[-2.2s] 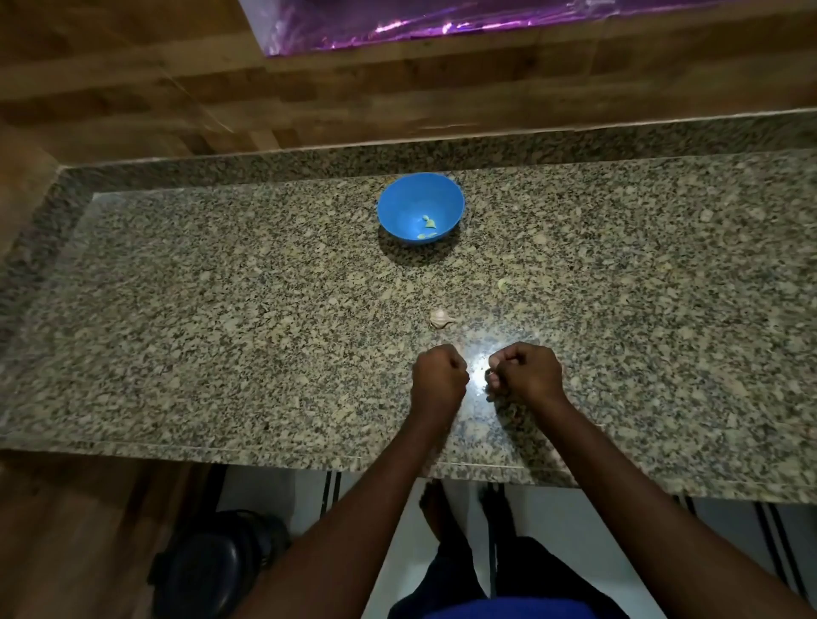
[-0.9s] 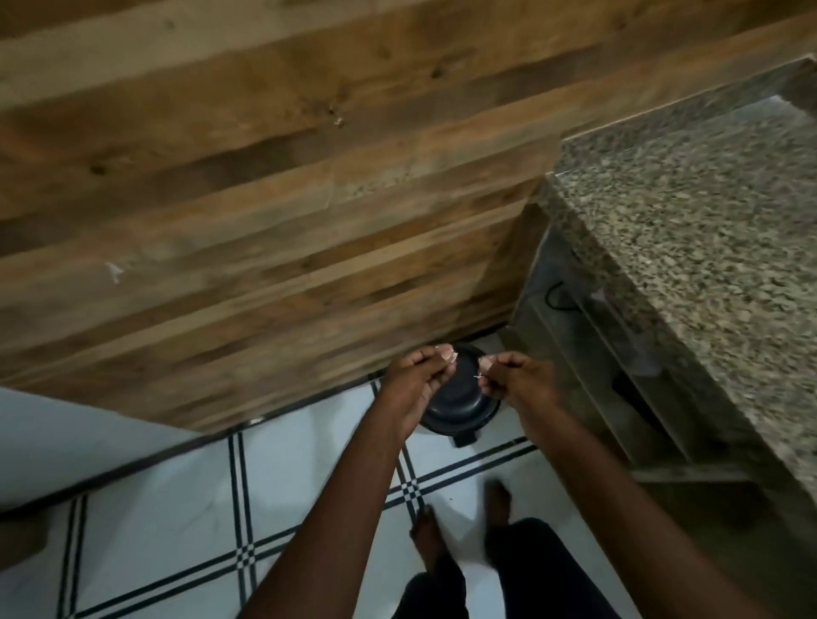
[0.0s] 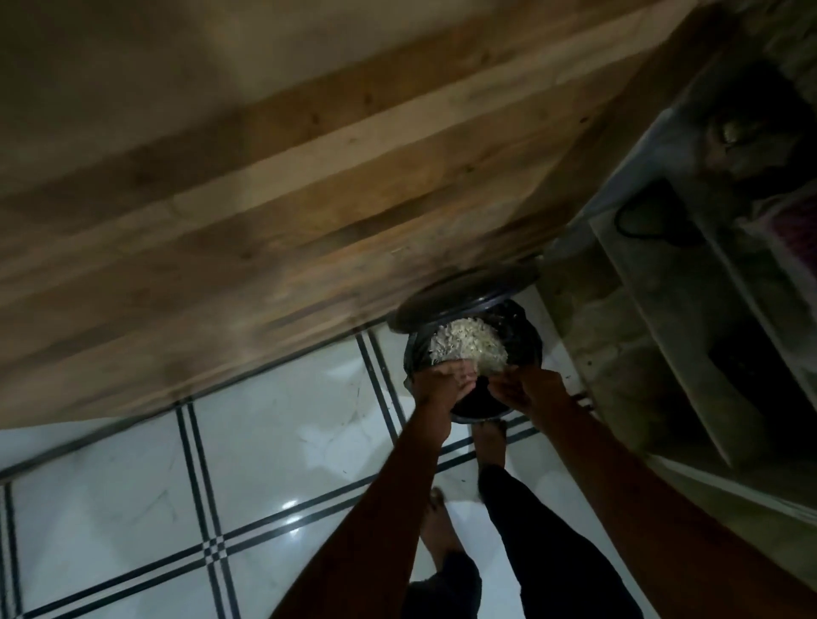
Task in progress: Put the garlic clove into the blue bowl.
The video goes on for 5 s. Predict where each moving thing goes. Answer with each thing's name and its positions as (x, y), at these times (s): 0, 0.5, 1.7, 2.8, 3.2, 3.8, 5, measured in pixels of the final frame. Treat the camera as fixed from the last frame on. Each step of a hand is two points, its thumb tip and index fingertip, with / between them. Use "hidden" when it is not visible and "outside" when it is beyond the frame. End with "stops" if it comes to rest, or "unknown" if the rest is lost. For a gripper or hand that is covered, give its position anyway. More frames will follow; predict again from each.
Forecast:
right hand: (509, 375)/(502, 380) (510, 345)/(489, 345) unknown

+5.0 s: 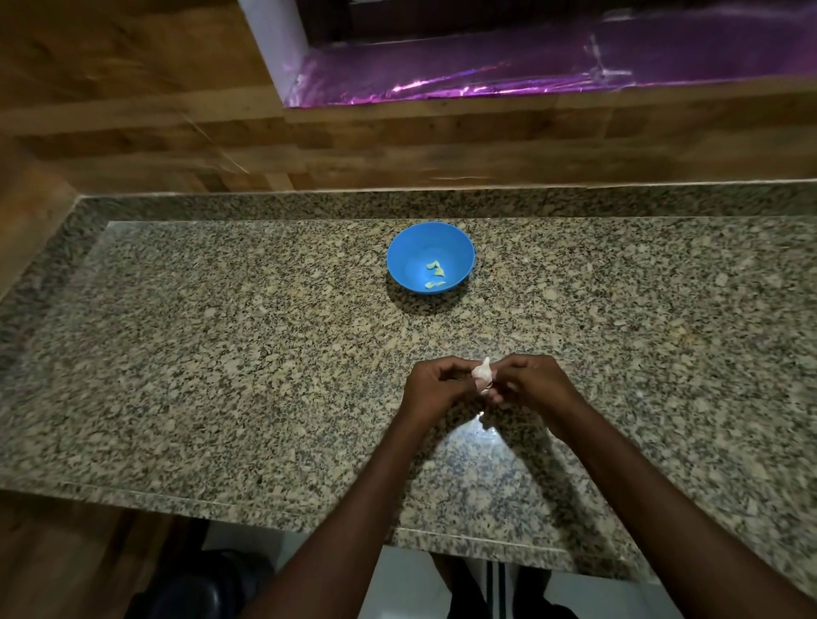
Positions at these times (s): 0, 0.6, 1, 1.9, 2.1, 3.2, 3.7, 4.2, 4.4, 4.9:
garlic bulb: (483, 374) (461, 363) (440, 359) stops
small garlic clove: hidden (494, 373) (496, 391) (491, 395) (489, 399) (487, 401) (492, 389) (499, 384) (491, 388) (496, 411)
left hand: (484, 386)/(483, 369) (463, 375)/(461, 360) (436, 374)/(433, 348) (468, 413)/(458, 377) (468, 413)/(457, 377) (467, 412)/(463, 382) (487, 391)/(487, 386) (491, 390)/(493, 386) (482, 392)/(484, 387) (483, 398)/(484, 393)
right hand: (494, 377)/(490, 379) (493, 382)/(486, 376) (499, 385)/(503, 390) (492, 387)/(496, 406) (491, 393)/(494, 404) (492, 397)/(490, 405) (493, 389)/(496, 409) (506, 383)/(514, 402) (495, 391)/(507, 407) (496, 408)/(506, 416)

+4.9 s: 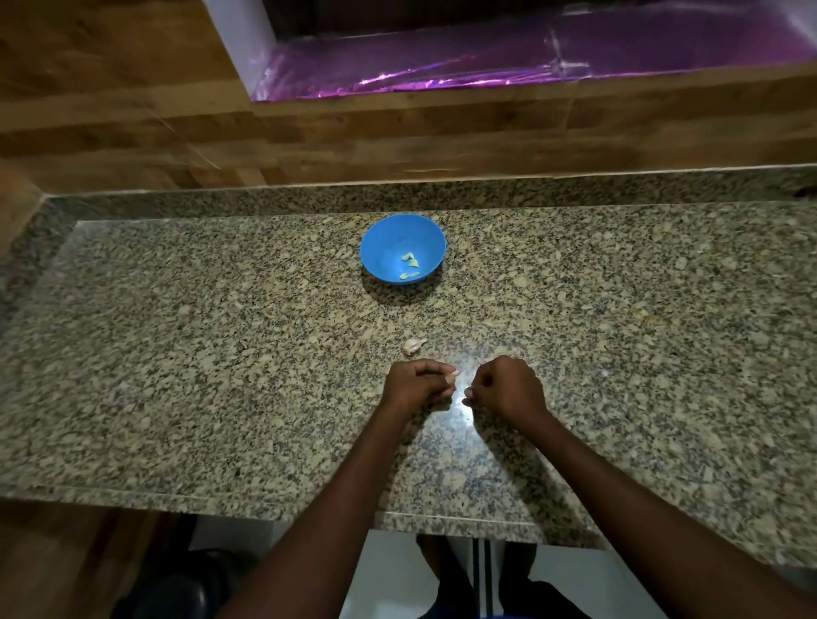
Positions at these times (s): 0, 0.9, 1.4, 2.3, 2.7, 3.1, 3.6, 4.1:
small garlic clove: (468, 394) (465, 386) (470, 392) (470, 387) (469, 379) (474, 385) (472, 376) (470, 379)
left hand: (455, 383)/(455, 378) (463, 382)/(459, 392) (464, 390)/(463, 403) (466, 380)/(461, 393) (463, 380)/(467, 395) (473, 385)/(468, 393) (463, 377)/(472, 366) (467, 382)/(470, 372)
right hand: (468, 392)/(477, 399) (468, 380)/(473, 391) (470, 389)/(475, 405) (477, 391)/(482, 396) (474, 375)/(474, 389) (478, 378)/(476, 385) (476, 373)/(476, 387) (475, 382)/(470, 389)

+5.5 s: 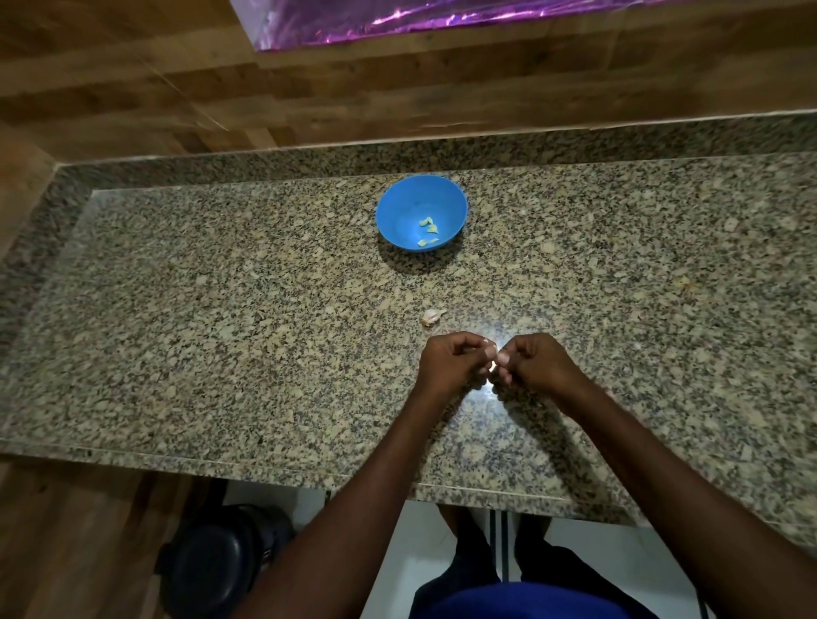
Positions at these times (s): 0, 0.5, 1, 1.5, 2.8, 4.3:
small garlic clove: (494, 355) (487, 351) (486, 351) (475, 316) (481, 328) (481, 328)
bits of garlic skin: hidden hidden (496, 356) (511, 358) (523, 374) (521, 386)
left hand: (492, 352)/(490, 353) (483, 349)/(486, 350) (478, 352)/(484, 348) (466, 324)/(479, 310) (469, 389)/(485, 362) (468, 394)/(476, 397)
right hand: (499, 356)/(502, 369) (497, 363)/(498, 373) (502, 358)/(500, 366) (516, 354)/(514, 365) (531, 373)/(525, 379) (528, 391)/(522, 397)

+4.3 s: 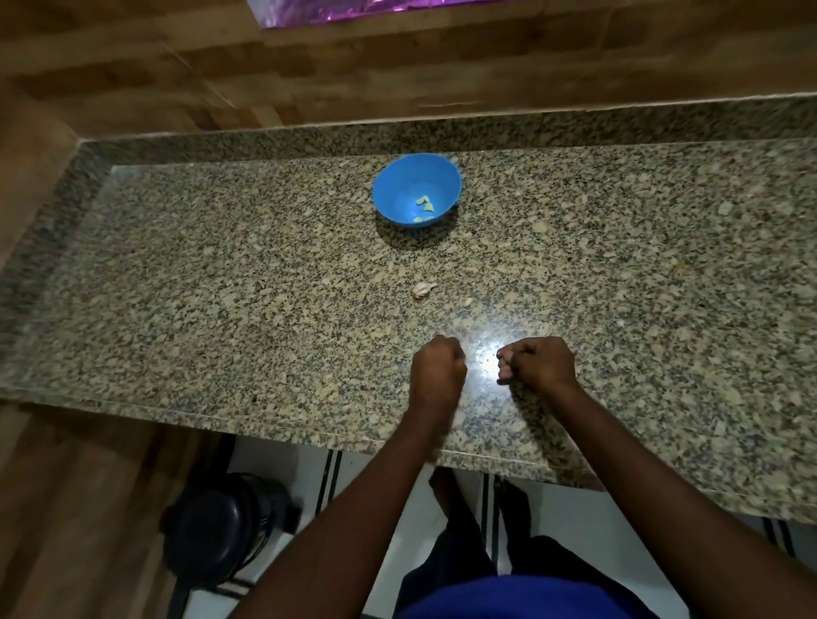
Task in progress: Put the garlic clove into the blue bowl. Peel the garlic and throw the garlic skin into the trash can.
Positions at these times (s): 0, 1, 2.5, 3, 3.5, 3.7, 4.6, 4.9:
bits of garlic skin: (503, 357) (99, 551) (197, 519) hidden hidden hidden hidden hidden
left hand: (451, 363)/(458, 365) (90, 560)/(80, 557) (183, 523)/(194, 516) (186, 529)/(194, 518) (73, 556)/(75, 541) (48, 541)/(52, 522) (477, 349)/(470, 326) (465, 352)/(450, 313)
right hand: (510, 363)/(503, 368) (133, 533)/(135, 533) (192, 534)/(205, 535) (168, 507)/(177, 518) (110, 511)/(111, 518) (96, 492)/(94, 497) (519, 342)/(519, 343) (489, 312)/(486, 313)

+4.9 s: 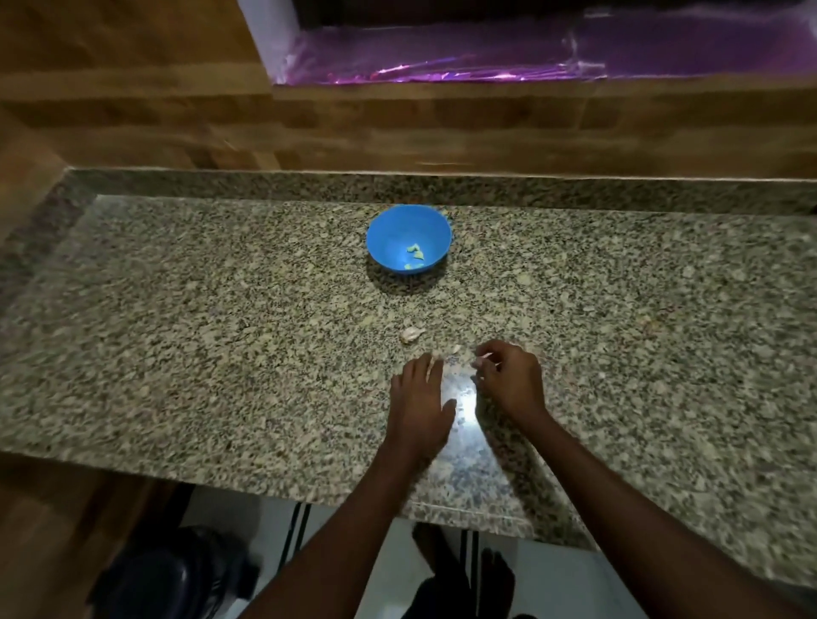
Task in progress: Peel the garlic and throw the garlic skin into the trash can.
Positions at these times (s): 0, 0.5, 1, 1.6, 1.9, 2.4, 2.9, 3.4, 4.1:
garlic bulb: (411, 334) (408, 331) (411, 334) (455, 329) (469, 326) (469, 318) (466, 322) (438, 322) (419, 329)
small garlic clove: (456, 348) (442, 304) (425, 253) (414, 260) stops
small garlic clove: hidden hidden hidden hidden hidden hidden hidden (470, 330) (487, 351)
left hand: (454, 400)/(439, 359) (394, 328)/(400, 320) (413, 334)/(410, 320) (449, 335)/(447, 323) (461, 331)/(462, 318) (469, 325)/(467, 310) (465, 325)/(466, 312) (433, 325)/(435, 315) (459, 383)/(454, 349)
right hand: (479, 360)/(476, 361) (441, 303)/(441, 304) (426, 250)/(425, 247) (461, 331)/(459, 337) (479, 326)/(470, 327) (479, 321)/(471, 322) (473, 329)/(470, 327) (475, 339)/(469, 339) (484, 364)/(489, 363)

